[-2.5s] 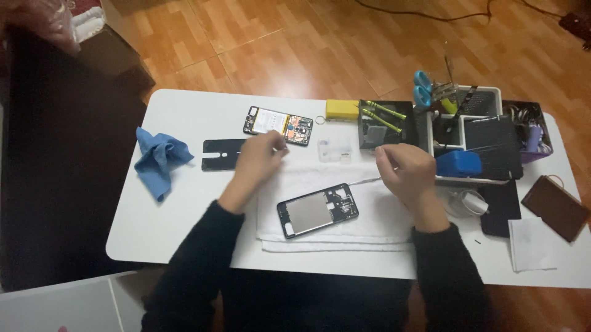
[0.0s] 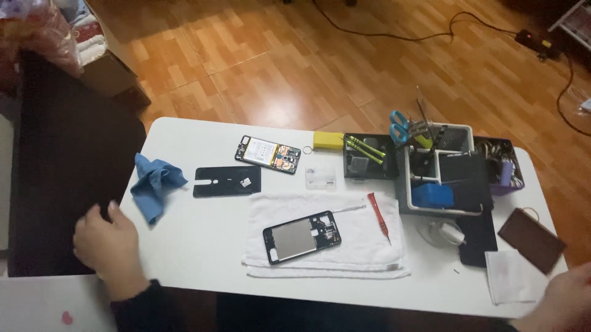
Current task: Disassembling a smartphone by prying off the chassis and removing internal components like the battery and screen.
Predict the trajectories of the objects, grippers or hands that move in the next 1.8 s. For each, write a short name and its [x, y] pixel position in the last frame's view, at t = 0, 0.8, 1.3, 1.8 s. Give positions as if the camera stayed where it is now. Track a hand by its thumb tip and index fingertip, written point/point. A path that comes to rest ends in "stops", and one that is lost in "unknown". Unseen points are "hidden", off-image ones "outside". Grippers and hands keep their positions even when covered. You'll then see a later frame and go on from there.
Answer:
red precision screwdriver: [380, 217] hidden hidden [366, 198]
black phone chassis with silver plate: [301, 237] [301, 229] [297, 219] [297, 219]
left hand: [115, 205]/[107, 212] [305, 249]/[311, 219] [301, 238]/[306, 208] [302, 240]/[308, 209]

